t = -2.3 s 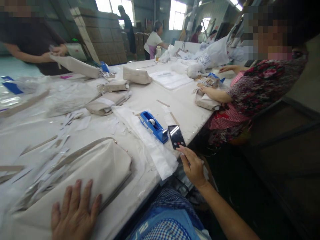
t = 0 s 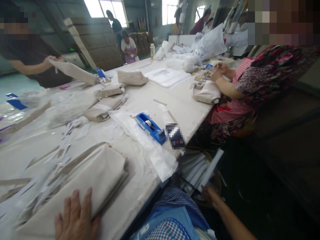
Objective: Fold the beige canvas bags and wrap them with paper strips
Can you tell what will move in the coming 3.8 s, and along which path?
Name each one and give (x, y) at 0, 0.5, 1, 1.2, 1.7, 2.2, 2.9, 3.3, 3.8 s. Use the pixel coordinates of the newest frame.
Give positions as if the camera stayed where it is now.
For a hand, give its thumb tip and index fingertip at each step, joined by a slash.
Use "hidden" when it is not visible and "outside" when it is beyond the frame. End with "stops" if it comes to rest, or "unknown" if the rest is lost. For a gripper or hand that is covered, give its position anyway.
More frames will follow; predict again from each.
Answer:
beige canvas bag: (78, 190) (78, 197) (75, 197) (78, 198) (76, 197) (62, 200) (38, 203) (37, 205) (41, 203)
white foam tube: hidden (133, 220) (104, 201) hidden hidden hidden (68, 196) (70, 197) (75, 197)
white paper strip: hidden hidden hidden hidden hidden hidden (158, 167) (136, 221) (115, 216)
left hand: (95, 211)/(88, 191) (77, 225)/(87, 193) (86, 218)/(87, 192) (84, 221)/(88, 194) (83, 223)/(89, 195) (78, 223)/(63, 209) (54, 229)/(19, 226) (52, 230)/(18, 227) (53, 231)/(23, 224)

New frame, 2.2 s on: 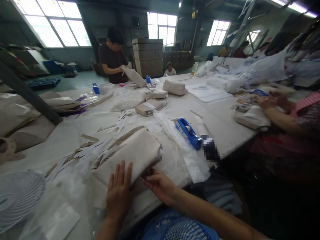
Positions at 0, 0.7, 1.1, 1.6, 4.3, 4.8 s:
beige canvas bag: (128, 159) (122, 153) (121, 154) (122, 154) (134, 156) (132, 163)
white paper strip: hidden (194, 168) (181, 196) (157, 188) (169, 178) (169, 178)
left hand: (131, 180)/(130, 164) (124, 174)/(117, 160) (122, 174)/(116, 160) (122, 175)/(117, 160) (141, 181)/(147, 164) (141, 178)/(146, 164)
right hand: (146, 180)/(143, 169) (186, 148)/(185, 147) (163, 176)/(163, 178) (150, 181)/(145, 169) (159, 173)/(153, 164) (147, 138)/(146, 139)

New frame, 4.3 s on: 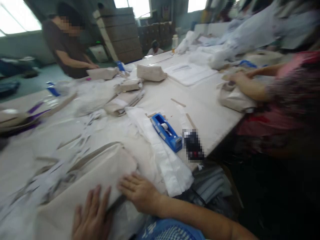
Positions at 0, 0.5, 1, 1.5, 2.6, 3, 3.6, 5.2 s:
beige canvas bag: (87, 187) (92, 191) (96, 189) (84, 196) (83, 193) (81, 193) (81, 190) (79, 195)
white paper strip: (135, 219) (135, 219) (133, 207) (64, 178) (90, 180) (82, 188) (102, 181) (111, 182)
left hand: (107, 212)/(109, 192) (105, 210)/(110, 190) (107, 206)/(108, 189) (98, 209)/(106, 190) (93, 208)/(104, 186) (94, 206)/(105, 186) (101, 201)/(107, 184) (106, 199)/(112, 181)
right hand: (127, 199)/(118, 189) (112, 151)/(114, 151) (108, 152)/(111, 146) (95, 155)/(95, 153) (112, 167)/(112, 154) (112, 178)/(109, 177) (123, 191)/(112, 196) (133, 230)/(127, 207)

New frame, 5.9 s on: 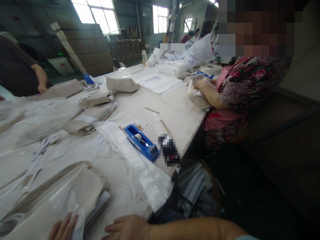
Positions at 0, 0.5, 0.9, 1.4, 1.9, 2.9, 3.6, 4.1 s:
beige canvas bag: (26, 238) (30, 239) (32, 239) outside outside outside outside outside
white paper strip: (71, 217) (69, 216) (67, 216) (66, 212) (68, 215) (67, 215) (79, 212) (84, 208)
right hand: outside outside (90, 233)/(67, 228) (65, 211)/(60, 190) (46, 217)/(40, 199) (88, 220)/(75, 234) (32, 216)/(49, 198) (52, 206)/(55, 193)

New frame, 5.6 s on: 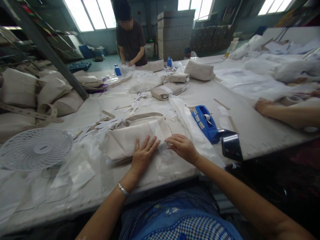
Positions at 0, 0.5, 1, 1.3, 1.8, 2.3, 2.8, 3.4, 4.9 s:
white paper strip: (159, 139) (156, 134) (157, 130) (157, 133) (158, 132) (158, 133) (160, 135) (159, 138) (158, 138)
left hand: (151, 150)/(159, 141) (151, 151)/(160, 141) (158, 146)/(160, 141) stops
right hand: (168, 149)/(164, 143) (163, 145)/(158, 137) (162, 143)/(158, 137) (166, 179)/(161, 164) (161, 170)/(161, 169) (163, 164)/(158, 160) (167, 158)/(163, 158) (176, 169)/(167, 169) (180, 172)/(166, 170)

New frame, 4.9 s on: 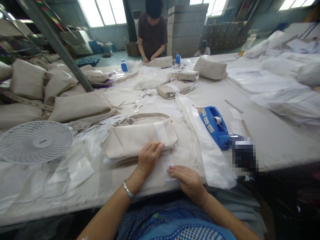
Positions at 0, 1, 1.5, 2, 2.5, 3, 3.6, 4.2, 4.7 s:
beige canvas bag: (140, 139) (136, 141) (137, 141) (132, 142) (131, 143) (131, 142) (132, 141) (134, 140) (136, 140)
white paper strip: (162, 140) (161, 131) (161, 135) (161, 136) (161, 136) (161, 136) (162, 136) (159, 133) (162, 135)
right hand: (184, 180)/(169, 177) (161, 134)/(162, 133) (179, 127)/(179, 123) (225, 125)/(224, 128) (245, 135)/(242, 132) (244, 143)/(240, 145) (248, 153)/(240, 149) (163, 137)/(165, 137) (158, 130)/(161, 123)

